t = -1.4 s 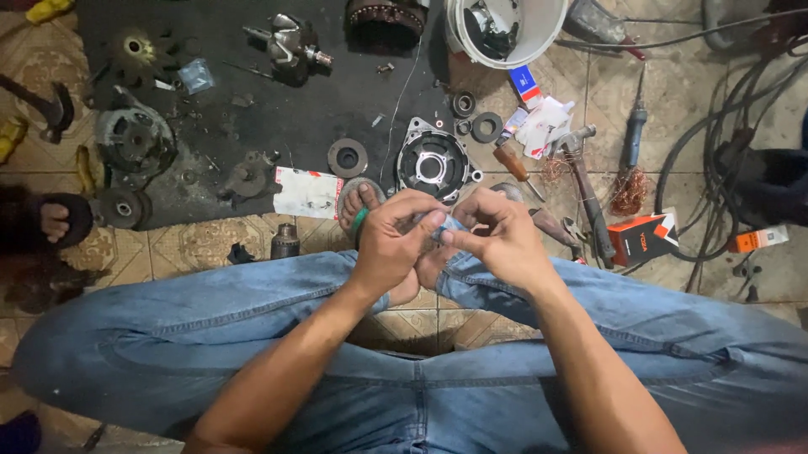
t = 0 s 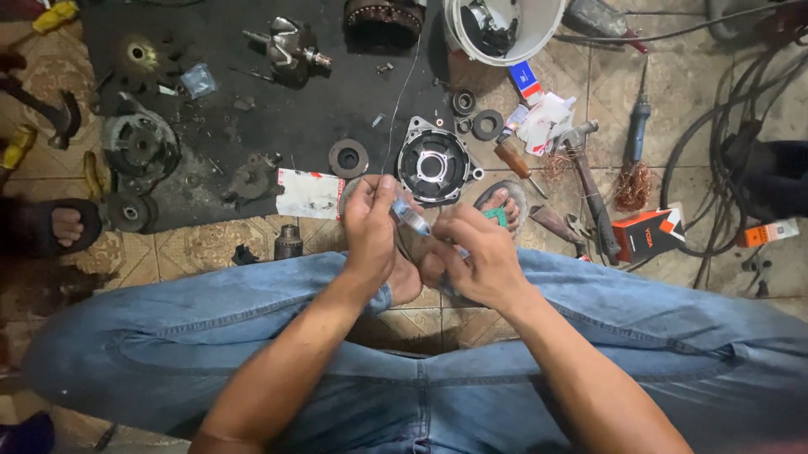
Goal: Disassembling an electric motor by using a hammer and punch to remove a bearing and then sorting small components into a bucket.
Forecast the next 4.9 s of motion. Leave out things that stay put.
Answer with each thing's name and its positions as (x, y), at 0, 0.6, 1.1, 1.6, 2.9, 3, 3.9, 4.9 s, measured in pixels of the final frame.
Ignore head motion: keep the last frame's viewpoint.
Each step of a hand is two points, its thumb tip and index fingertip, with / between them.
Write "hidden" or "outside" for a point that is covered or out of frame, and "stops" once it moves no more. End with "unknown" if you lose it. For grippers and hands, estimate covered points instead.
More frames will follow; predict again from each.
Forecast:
clear blue plastic wrapper: (414, 219) (420, 219) (437, 210) (455, 207) (529, 186) stops
new ball bearing: (409, 216) (414, 224) (432, 217) (468, 197) (431, 162) (431, 165) (432, 168) (434, 172)
round aluminium motor end housing: (433, 164) (433, 164) (433, 164) (433, 164) (410, 164) (413, 164) (423, 165) (427, 167)
left hand: (385, 177)/(389, 188) (398, 190)/(419, 204) (420, 201)/(436, 187) (435, 207)/(437, 198) (474, 302)/(467, 287) (472, 300)/(464, 288) (471, 289)/(459, 291) (474, 286)/(469, 281)
right hand: (433, 233)/(434, 237) (417, 254)/(416, 232) (442, 228)/(445, 220) (487, 198)/(485, 192) (422, 177)/(432, 165) (424, 180)/(431, 164) (430, 183)/(432, 175) (433, 185)/(435, 176)

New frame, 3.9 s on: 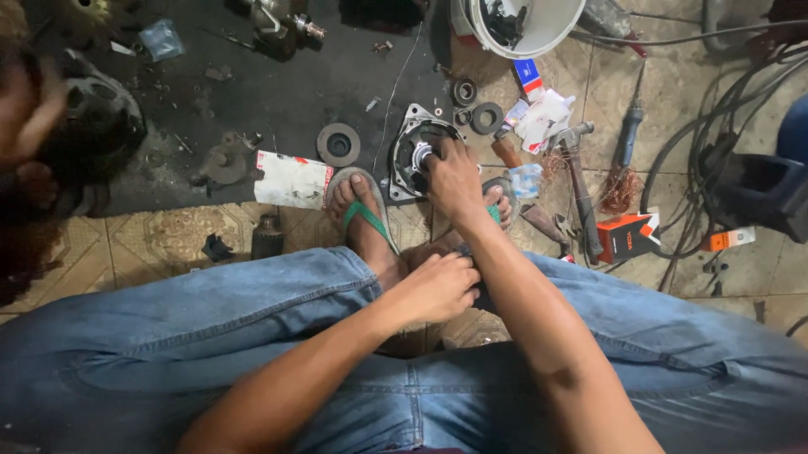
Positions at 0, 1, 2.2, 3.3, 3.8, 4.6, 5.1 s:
claw hammer with dark handle: (579, 187) (579, 187) (579, 187) (580, 177) (611, 142) (610, 159) (591, 168)
small tangle of copper wire: (555, 164) (555, 164) (555, 164) (555, 164) (606, 169) (642, 170) (643, 176)
left hand: (475, 293)/(460, 293) (478, 290)/(470, 283) (480, 280)/(472, 277) (431, 228)/(430, 188) (424, 235)/(425, 195) (601, 191)/(572, 150) (567, 182)/(565, 163)
right hand: (427, 174)/(430, 164) (429, 176)/(431, 166) (429, 172)/(433, 150) (585, 184)/(595, 181) (618, 171)/(640, 169) (607, 188)/(638, 164) (598, 191)/(607, 174)

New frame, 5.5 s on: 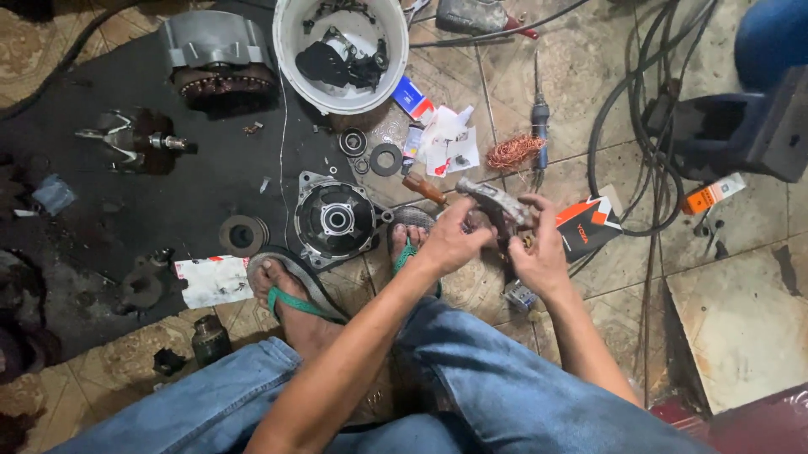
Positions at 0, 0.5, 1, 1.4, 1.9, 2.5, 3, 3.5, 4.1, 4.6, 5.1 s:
claw hammer with dark handle: (499, 214) (496, 215) (463, 179) (307, 241) (167, 319) (201, 351) (348, 258) (356, 254) (352, 268) (374, 273) (390, 260)
round aluminium motor end housing: (337, 221) (337, 221) (337, 221) (337, 221) (337, 221) (337, 221) (345, 226) (364, 216) stops
copper wire bundle: (513, 153) (513, 153) (513, 153) (513, 153) (552, 163) (556, 152) stops
blue soldering iron: (540, 129) (540, 129) (540, 129) (540, 129) (572, 110) (555, 114) stops
orange and black carton: (587, 226) (587, 226) (577, 220) (557, 241) (556, 250) stops
left hand: (494, 234)/(489, 219) (506, 222)/(488, 224) (470, 173)/(467, 183) (298, 223)/(290, 251) (159, 322)/(161, 333) (234, 308)/(227, 336) (301, 284)/(287, 259) (355, 273)/(305, 233) stops
right hand: (517, 245)/(525, 198) (499, 241)/(502, 228) (545, 244)/(553, 240) (543, 203)/(558, 189) (593, 159)/(608, 152) (466, 224)/(465, 187) (404, 277)/(400, 251) (414, 269)/(397, 241) (414, 275)/(389, 253) (436, 278)/(411, 259) (447, 268)/(426, 247)

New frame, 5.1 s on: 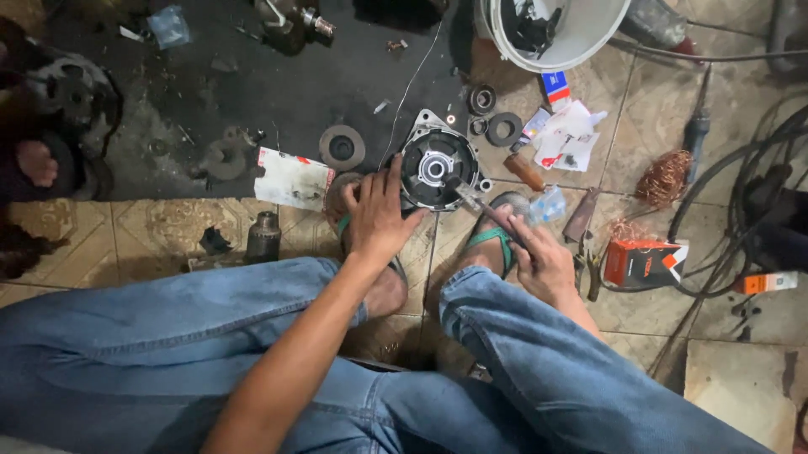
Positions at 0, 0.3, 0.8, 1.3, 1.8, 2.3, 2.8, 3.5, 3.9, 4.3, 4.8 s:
claw hammer with dark handle: (490, 212) (492, 205) (481, 189) (460, 194) (470, 204) (493, 204) (491, 189) (472, 194) (472, 195) (483, 214) (498, 198)
round aluminium motor end housing: (437, 166) (438, 165) (438, 167) (440, 162) (442, 161) (442, 163) (443, 167) (447, 165) (448, 152) (446, 161) (449, 160)
left hand: (425, 214)/(397, 156) (425, 215)/(398, 156) (427, 216)/(398, 159) (429, 210)/(398, 156) (427, 210)/(401, 155) (427, 213)/(402, 152) (429, 218)/(438, 123) (432, 212)/(427, 124) stops
right hand: (519, 245)/(511, 216) (512, 241)/(510, 212) (495, 226)/(495, 193) (491, 235)/(480, 202) (506, 243)/(493, 213) (516, 240)/(510, 211) (512, 230)/(509, 200) (496, 230)/(491, 200) (500, 237)/(488, 206) (512, 246)/(502, 217) (521, 235)/(516, 205)

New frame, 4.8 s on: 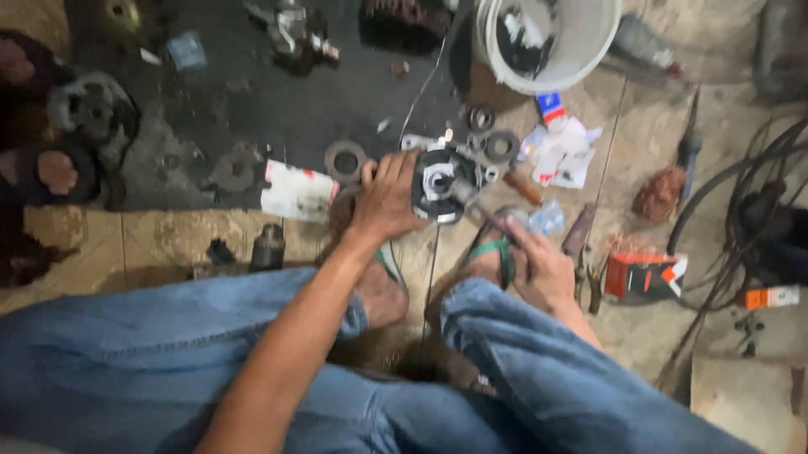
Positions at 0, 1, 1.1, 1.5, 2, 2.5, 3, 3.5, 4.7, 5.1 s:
claw hammer with dark handle: (490, 216) (475, 220) (464, 214) (467, 229) (485, 227) (480, 212) (476, 209) (485, 223) (543, 254) (547, 262)
round aluminium motor end housing: (443, 180) (438, 193) (440, 187) (444, 191) (440, 185) (441, 181) (442, 184) (443, 185) (503, 156) (503, 156)
left hand: (429, 219)/(419, 148) (420, 226)/(416, 155) (419, 228)/(417, 157) (419, 229)/(417, 156) (420, 226)/(414, 156) (418, 222)/(415, 152) (419, 224)/(416, 153) (417, 226)/(416, 155) (531, 108)/(551, 92) (540, 20)/(535, 15)
right hand: (514, 252)/(507, 222) (491, 248)/(485, 218) (490, 250)/(481, 222) (494, 261)/(486, 230) (505, 257)/(497, 228) (497, 244)/(494, 215) (494, 244)/(491, 213) (504, 257)/(500, 229) (539, 290)/(563, 281) (547, 295)/(562, 283)

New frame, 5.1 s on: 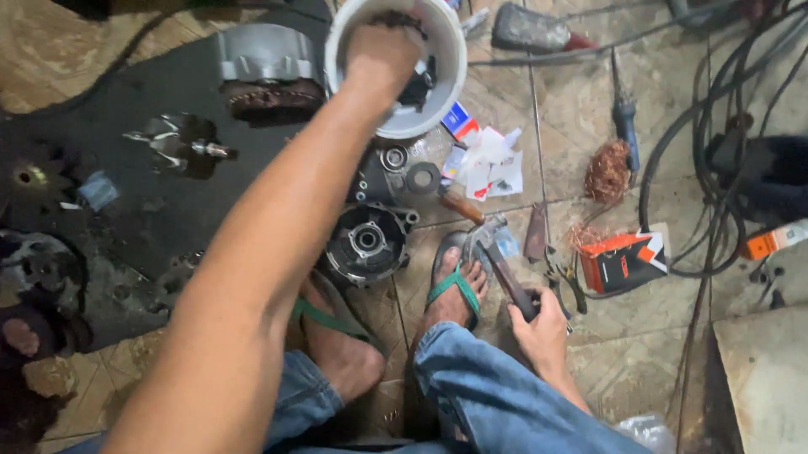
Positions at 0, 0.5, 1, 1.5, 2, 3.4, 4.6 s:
claw hammer with dark handle: (505, 275) (519, 270) (517, 258) (520, 267) (486, 256) (503, 252) (488, 240)
small metal retainer plate: hidden hidden (420, 201) (443, 229) stops
left hand: (403, 44)/(398, 40) (384, 41)/(380, 47) (419, 218)/(423, 209) (434, 225)/(435, 212) (435, 254)/(426, 232) (435, 248)/(435, 228) (438, 247)/(434, 229)
right hand: (513, 310)/(526, 293) (510, 299)/(525, 288) (507, 296)/(517, 297) (520, 297)/(529, 304) (493, 282)/(499, 274) (504, 278)/(509, 282) (496, 276)/(508, 276)

